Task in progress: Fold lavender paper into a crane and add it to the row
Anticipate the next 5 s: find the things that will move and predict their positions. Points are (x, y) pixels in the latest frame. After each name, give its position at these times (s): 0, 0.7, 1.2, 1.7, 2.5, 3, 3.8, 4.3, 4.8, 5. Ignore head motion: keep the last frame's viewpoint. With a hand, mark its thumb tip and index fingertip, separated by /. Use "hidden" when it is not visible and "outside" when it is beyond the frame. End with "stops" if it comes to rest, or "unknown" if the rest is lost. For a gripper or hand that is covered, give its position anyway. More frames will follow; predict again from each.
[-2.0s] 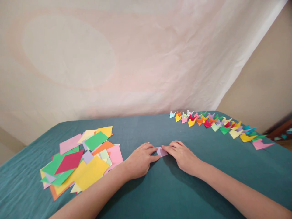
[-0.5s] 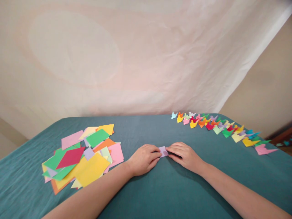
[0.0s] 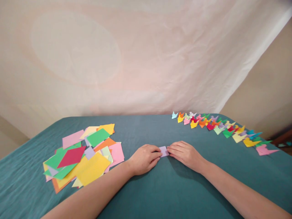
left hand: (160, 159)/(164, 157) (160, 159)/(165, 158) (159, 160)/(165, 158) (159, 165)/(162, 162) (163, 170)/(166, 159) (165, 173)/(164, 159) (165, 172)/(164, 159) (155, 166)/(165, 162) (154, 161)/(166, 156) (155, 161)/(166, 157)
right hand: (172, 155)/(167, 152) (171, 154)/(166, 153) (168, 152)/(166, 155) (166, 150)/(166, 153) stops

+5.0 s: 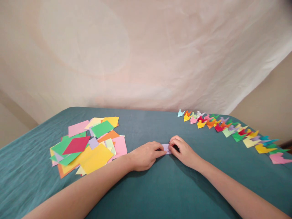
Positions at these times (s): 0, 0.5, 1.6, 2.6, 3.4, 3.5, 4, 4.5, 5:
left hand: (159, 157)/(170, 155) (161, 160)/(167, 156) (161, 160)/(168, 154) (162, 160)/(167, 155) (163, 162)/(172, 154) (163, 161)/(170, 155) (163, 159)/(168, 154) (162, 159)/(165, 157) (157, 154)/(165, 153)
right hand: (171, 147)/(171, 149) (171, 147)/(171, 149) (171, 147)/(171, 149) (170, 146)/(171, 145) (177, 149)/(168, 148) (176, 152)/(167, 150) stops

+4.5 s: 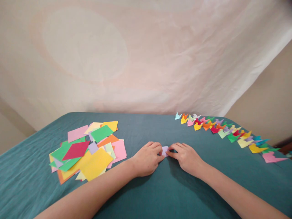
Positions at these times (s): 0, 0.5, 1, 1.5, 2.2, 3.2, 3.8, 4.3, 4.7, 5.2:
folded lavender paper: (165, 151) (164, 151) (165, 151) (165, 151) (165, 151) (165, 151) (165, 151) (167, 154) (166, 157) (166, 157)
left hand: (160, 162)/(164, 160) (156, 157)/(163, 156) (162, 160)/(167, 155) (162, 160)/(167, 155) (162, 159)/(167, 155) (158, 160)/(167, 156) (159, 155)/(166, 148) (161, 156)/(168, 153) (163, 157)/(164, 158) (163, 158)/(165, 160)

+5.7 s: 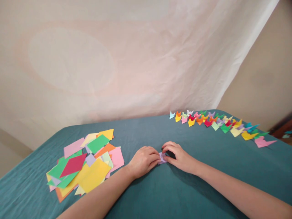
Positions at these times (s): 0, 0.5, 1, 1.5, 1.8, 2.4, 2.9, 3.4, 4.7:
left hand: (160, 161)/(162, 161) (161, 158)/(162, 160) (160, 156)/(161, 159) (160, 156)/(160, 159) (160, 156)/(160, 159) (159, 156)/(160, 158) (161, 160)/(163, 159) (160, 167)/(164, 160) (160, 168)/(164, 160)
right hand: (165, 158)/(162, 155) (167, 160)/(166, 160) (167, 159)/(165, 161) (175, 160)/(161, 160) (178, 166)/(162, 162) (177, 166)/(163, 161) (177, 167)/(162, 162) (176, 167)/(162, 162) (175, 165)/(164, 163)

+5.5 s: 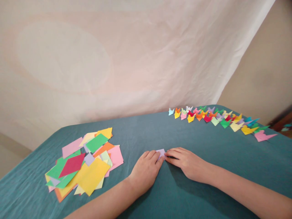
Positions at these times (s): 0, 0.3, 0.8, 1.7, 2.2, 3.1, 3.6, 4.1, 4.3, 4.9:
folded lavender paper: (162, 154) (161, 154) (160, 154) (160, 156) (160, 155) (161, 155) (161, 154) (165, 151) (167, 152) (167, 152)
left hand: (160, 166)/(165, 158) (159, 165)/(165, 159) (153, 164)/(164, 157) (150, 162)/(158, 158) (153, 158)/(161, 154) (161, 159)/(163, 149) (162, 158)/(164, 148) (170, 157)/(169, 147) (166, 147)/(167, 154) (170, 155)/(166, 158)
right hand: (174, 163)/(163, 160) (174, 162)/(163, 160) (173, 163)/(163, 160) (172, 163)/(162, 161) (170, 164)/(162, 162) (170, 161)/(164, 161) (173, 158)/(166, 159) (171, 152)/(173, 157) stops

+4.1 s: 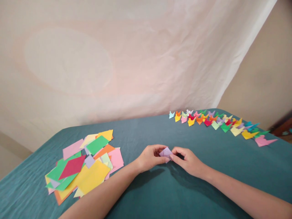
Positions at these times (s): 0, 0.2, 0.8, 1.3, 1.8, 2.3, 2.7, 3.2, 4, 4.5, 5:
folded lavender paper: (166, 154) (167, 155) (168, 155) (167, 156) (167, 155) (162, 149) stops
left hand: (171, 161)/(170, 150) (167, 151)/(167, 157) (170, 159)/(166, 161) (169, 158)/(165, 162) (170, 159)/(164, 162) (164, 158)/(164, 142) (158, 152)/(160, 151) (157, 152)/(159, 154) (159, 157)/(156, 158) (158, 156)/(156, 158) (159, 155)/(158, 156)
right hand: (171, 156)/(173, 160) (171, 156)/(173, 161) (172, 156)/(175, 161) (172, 155)/(175, 161) (172, 155)/(174, 161) (170, 151)/(170, 153) (167, 150)/(168, 154) (166, 154)/(166, 156) (166, 151)/(167, 154) (165, 151)/(164, 152) (165, 152)/(164, 152)

